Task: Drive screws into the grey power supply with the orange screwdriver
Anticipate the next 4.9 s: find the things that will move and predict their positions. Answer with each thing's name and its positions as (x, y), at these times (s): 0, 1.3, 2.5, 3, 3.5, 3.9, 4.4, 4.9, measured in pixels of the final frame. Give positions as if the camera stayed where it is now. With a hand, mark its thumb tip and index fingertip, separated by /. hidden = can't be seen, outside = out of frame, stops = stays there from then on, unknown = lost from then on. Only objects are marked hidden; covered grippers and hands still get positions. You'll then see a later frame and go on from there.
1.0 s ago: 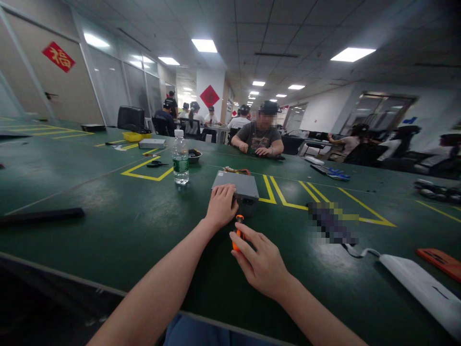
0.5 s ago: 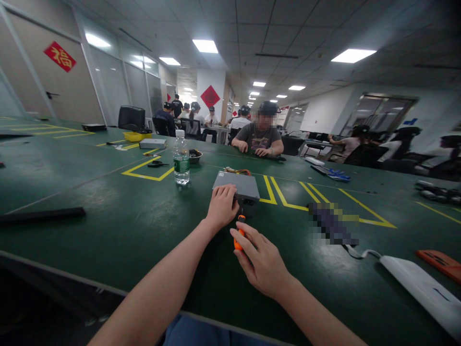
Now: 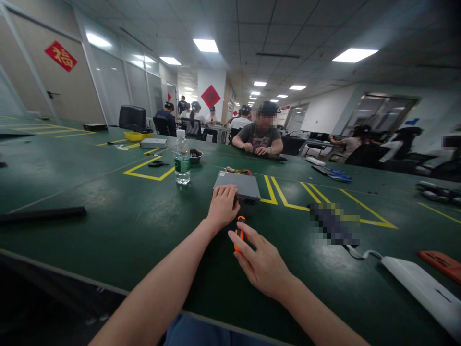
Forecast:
orange and black screwdriver: (240, 228) (250, 227) (254, 218) (248, 214) (251, 222) (251, 222) (267, 226) (269, 223)
right hand: (239, 252)/(231, 235) (251, 236)/(241, 235) (252, 229)/(250, 223) (249, 225)/(246, 220) (255, 237)/(247, 233) (257, 238)/(249, 234) (272, 243)/(266, 237) (272, 239)/(268, 232)

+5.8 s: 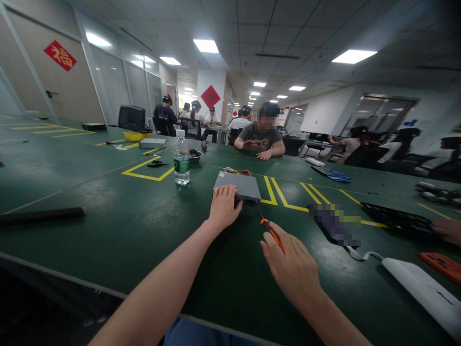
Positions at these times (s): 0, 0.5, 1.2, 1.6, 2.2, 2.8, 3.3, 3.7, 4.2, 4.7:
right hand: (267, 244)/(264, 236) (268, 244)/(264, 235) (269, 245)/(257, 236) (269, 247)/(254, 238) (269, 241)/(262, 233) (266, 243)/(260, 236) (269, 244)/(258, 237) (268, 245)/(256, 237) (267, 240)/(263, 234) (263, 241)/(262, 236)

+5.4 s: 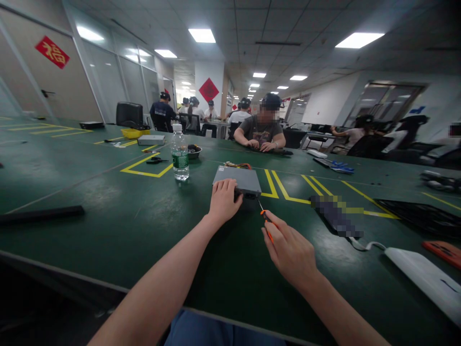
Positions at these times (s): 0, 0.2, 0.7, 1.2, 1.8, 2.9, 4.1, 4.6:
orange and black screwdriver: (265, 218) (266, 217) (265, 219) (263, 220) (252, 219) (252, 219) (249, 221) (248, 222)
right hand: (268, 232)/(264, 226) (264, 232)/(266, 225) (263, 234)/(266, 226) (263, 239)/(260, 226) (256, 240)/(249, 228) (255, 240)/(246, 230) (249, 247)/(245, 238) (248, 249)/(243, 236)

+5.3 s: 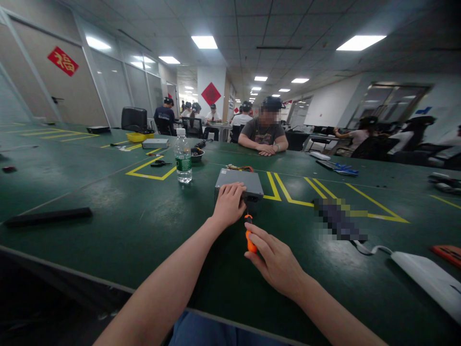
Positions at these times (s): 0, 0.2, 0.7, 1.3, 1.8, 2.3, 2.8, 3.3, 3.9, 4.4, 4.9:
orange and black screwdriver: (249, 226) (247, 226) (247, 226) (248, 225) (248, 226) (251, 225) (253, 221) (258, 221) (263, 218) (266, 222) (281, 218)
right hand: (250, 252)/(246, 237) (252, 250)/(240, 240) (251, 253)/(239, 240) (249, 252)/(241, 239) (249, 252)/(240, 237) (250, 249)/(246, 234) (256, 240)/(249, 234) (261, 236)/(251, 231) (261, 228)/(263, 219) (269, 232)/(268, 225) (281, 227)/(282, 218)

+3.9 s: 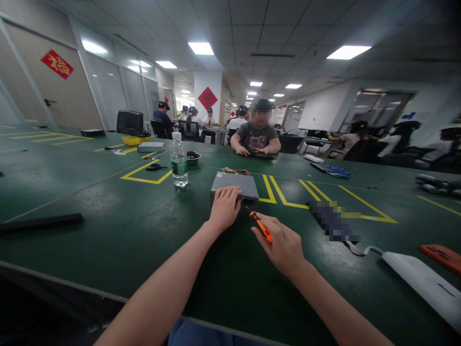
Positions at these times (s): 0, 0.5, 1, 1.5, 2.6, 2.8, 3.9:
orange and black screwdriver: (258, 221) (260, 225) (275, 221) (269, 221) (262, 228) stops
right hand: (256, 231)/(257, 222) (263, 235)/(262, 228) (275, 230)/(276, 221) (270, 233)/(265, 230) (263, 248)/(254, 239) (260, 252)/(254, 246) (264, 255)/(253, 242)

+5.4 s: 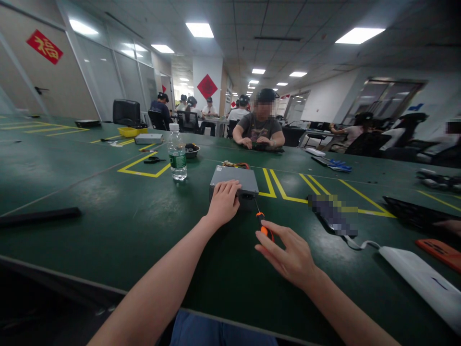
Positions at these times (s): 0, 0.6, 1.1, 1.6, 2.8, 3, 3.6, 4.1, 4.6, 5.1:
orange and black screwdriver: (262, 222) (264, 224) (267, 221) (266, 221) (270, 220) (268, 219) (266, 219) (257, 220) (255, 218) (248, 223)
right hand: (263, 246)/(258, 236) (264, 244)/(259, 236) (266, 237)/(265, 231) (266, 236)/(263, 229) (269, 233)/(266, 228) (271, 236)/(264, 229) (268, 235)/(264, 228) (261, 237)/(256, 233) (262, 234)/(253, 230) (251, 242)/(241, 233)

